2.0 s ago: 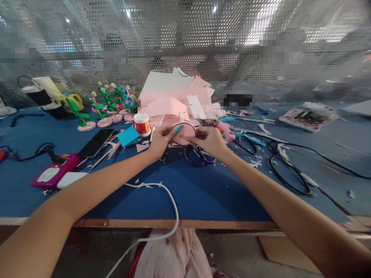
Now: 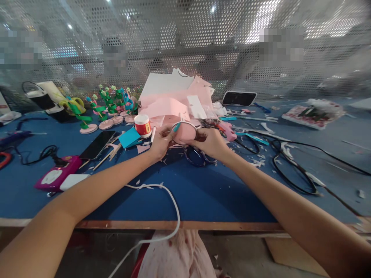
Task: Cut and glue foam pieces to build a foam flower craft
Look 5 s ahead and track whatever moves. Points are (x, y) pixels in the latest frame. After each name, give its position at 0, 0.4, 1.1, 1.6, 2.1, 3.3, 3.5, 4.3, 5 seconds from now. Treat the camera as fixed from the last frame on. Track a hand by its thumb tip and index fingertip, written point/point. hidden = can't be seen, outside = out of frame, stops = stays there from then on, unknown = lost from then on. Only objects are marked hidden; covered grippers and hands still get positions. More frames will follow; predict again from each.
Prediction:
round pink foam disc: (184, 134) (184, 134) (183, 135) (182, 135) (175, 129) (179, 131) (178, 130) (193, 124) (190, 127)
left hand: (180, 130)/(176, 130) (181, 130)/(177, 127) (181, 130)/(176, 126) (179, 128)/(175, 125) (169, 126)/(167, 125) (175, 126)/(170, 127) (175, 126)/(170, 127) (174, 126)/(174, 127) (176, 126)/(170, 115)
right hand: (183, 142)/(191, 142) (183, 142)/(190, 141) (184, 140)/(193, 143) (184, 140)/(189, 140) (191, 132)/(197, 134) (192, 127)/(199, 132) (192, 130)/(206, 135) (194, 126)/(200, 130) (193, 127)/(199, 132)

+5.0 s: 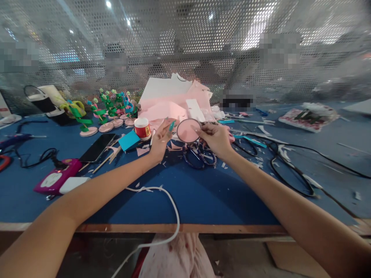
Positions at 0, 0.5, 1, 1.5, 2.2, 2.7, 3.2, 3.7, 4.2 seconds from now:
round pink foam disc: (189, 130) (184, 138) (183, 135) (184, 134) (185, 134) (186, 135) (186, 136) (187, 143) (185, 141)
left hand: (175, 129)/(169, 118) (180, 133)/(180, 124) (180, 133)/(179, 120) unknown
right hand: (192, 130)/(198, 135) (184, 140)/(194, 148) (182, 143)/(192, 148) (183, 145)/(192, 147) (186, 137)/(193, 148) (184, 141)/(194, 147) (188, 132)/(195, 146) (189, 134)/(198, 143) (187, 132)/(202, 147)

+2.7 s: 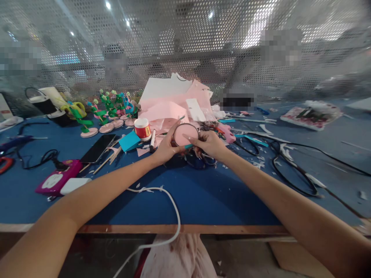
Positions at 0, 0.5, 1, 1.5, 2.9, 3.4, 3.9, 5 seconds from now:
round pink foam disc: (186, 135) (186, 136) (188, 143) (186, 141) (176, 128) (166, 130) (164, 131) (172, 134)
red-handled scissors: (212, 129) (212, 129) (212, 129) (212, 129) (210, 131) (212, 133) (232, 126) (194, 140)
left hand: (192, 147)/(180, 119) (185, 137)/(183, 122) (183, 135)/(186, 128) (182, 133)/(183, 128) (180, 132)/(170, 124) (169, 129)/(165, 124) (169, 133)/(160, 122) (175, 142)/(179, 127)
right hand: (185, 141)/(195, 147) (188, 132)/(195, 146) (189, 134)/(199, 143) (188, 132)/(203, 147) (211, 139)/(214, 137) (216, 143)/(217, 142) (228, 134)/(238, 137) (192, 148)/(187, 129)

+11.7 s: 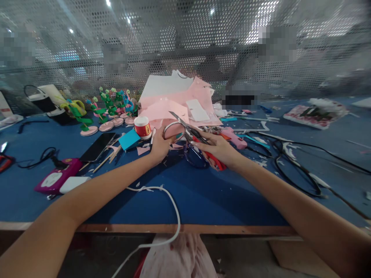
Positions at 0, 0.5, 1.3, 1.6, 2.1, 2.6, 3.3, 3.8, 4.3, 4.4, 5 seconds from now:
round pink foam disc: (174, 131) (176, 133) (176, 131) (175, 130) (174, 130) (178, 134) (180, 137) (177, 132) (177, 133) (178, 134) (175, 132)
left hand: (180, 136)/(174, 128) (179, 138)/(178, 130) (179, 136)/(173, 126) (176, 133)/(173, 120) (174, 136)/(173, 123) (172, 142)/(178, 127) (177, 140)/(179, 130) (178, 137)/(175, 127) (177, 139)/(176, 127) (176, 139)/(176, 127) (177, 136)/(173, 129)

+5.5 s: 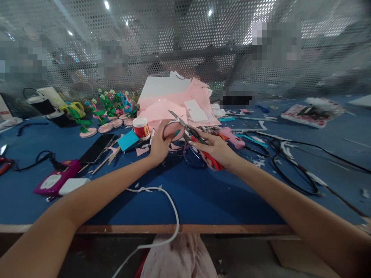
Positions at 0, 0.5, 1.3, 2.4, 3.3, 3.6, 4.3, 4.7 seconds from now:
left hand: (172, 136)/(171, 123) (171, 136)/(173, 127) (169, 137)/(171, 135) (173, 140)/(176, 135) (170, 134)/(172, 125) (171, 137)/(176, 127) (169, 137)/(175, 128) (172, 138)/(178, 132)

